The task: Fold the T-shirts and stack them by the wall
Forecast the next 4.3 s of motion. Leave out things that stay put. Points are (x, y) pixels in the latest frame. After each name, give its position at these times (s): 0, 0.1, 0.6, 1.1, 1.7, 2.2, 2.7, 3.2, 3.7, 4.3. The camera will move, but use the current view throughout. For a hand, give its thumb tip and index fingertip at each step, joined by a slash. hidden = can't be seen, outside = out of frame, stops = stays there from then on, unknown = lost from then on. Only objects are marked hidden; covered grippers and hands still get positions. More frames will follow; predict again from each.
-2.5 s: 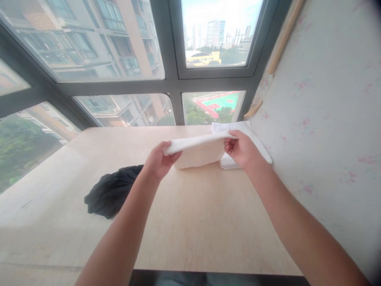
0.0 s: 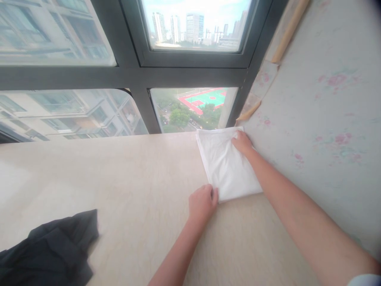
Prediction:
black sleeveless T-shirt: (52, 253) (52, 253) (52, 253) (52, 253) (80, 252) (195, 276) (196, 281) (196, 284) outside outside
left hand: (216, 190)/(212, 198) (216, 190)/(213, 198) (216, 189)/(214, 198) (127, 236)/(133, 226) outside outside outside (135, 285)/outside (160, 245)/(161, 233) (183, 223)/(184, 227)
right hand: (234, 138)/(236, 131) (235, 139)/(236, 133) (226, 178)/(222, 170) (219, 263)/(213, 255) (217, 259)/(209, 252) (230, 270)/(220, 261) (232, 256)/(223, 247) (203, 240)/(197, 228) (223, 268)/(216, 245) (218, 219)/(209, 203)

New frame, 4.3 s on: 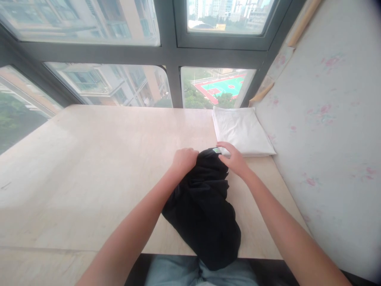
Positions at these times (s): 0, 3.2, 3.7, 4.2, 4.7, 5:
black sleeveless T-shirt: (204, 207) (209, 130) (185, 178) (186, 169) (188, 173) (189, 173)

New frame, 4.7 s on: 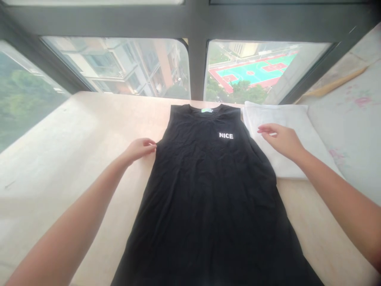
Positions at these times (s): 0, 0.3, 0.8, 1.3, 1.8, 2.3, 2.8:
left hand: (158, 146)/(157, 146) (160, 148)/(162, 144) (167, 150)/(165, 146) (155, 147)/(149, 148) (145, 195)/(140, 194) outside/(124, 259) (106, 283)/(111, 271)
right hand: (263, 134)/(258, 130) (256, 146)/(250, 146) (254, 152)/(249, 145) (272, 143)/(269, 144) (315, 201)/(304, 194) outside outside/(320, 285)

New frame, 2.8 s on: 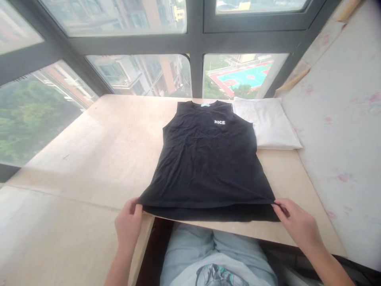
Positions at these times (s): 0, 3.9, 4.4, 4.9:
black sleeveless T-shirt: (208, 157) (195, 163) stops
right hand: (276, 207)/(276, 205) (270, 224)/(263, 216) (268, 229)/(259, 220) (261, 221)/(257, 222)

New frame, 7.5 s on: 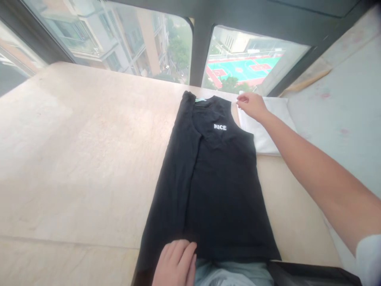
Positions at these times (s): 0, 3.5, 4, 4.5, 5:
black sleeveless T-shirt: (208, 175) (193, 169) (195, 170) (195, 170) (201, 165)
left hand: (192, 253)/(201, 246) (188, 248)/(182, 230) (184, 255)/(185, 238) (174, 259)/(173, 242) (184, 261)/(194, 244)
right hand: (238, 105)/(236, 102) (215, 129)/(209, 128) (233, 234)/(225, 226) (223, 271)/(217, 256) (245, 247)/(232, 246)

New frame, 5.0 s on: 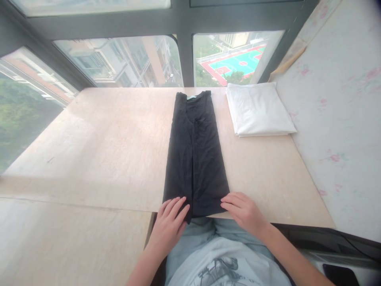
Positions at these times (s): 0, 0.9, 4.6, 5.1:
black sleeveless T-shirt: (194, 149) (199, 147) (200, 154) (201, 157)
left hand: (183, 218)/(191, 207) (197, 214)/(200, 208) unknown
right hand: (231, 207)/(220, 207) (212, 199)/(206, 193) (213, 117)/(208, 119) (200, 119)/(198, 120)

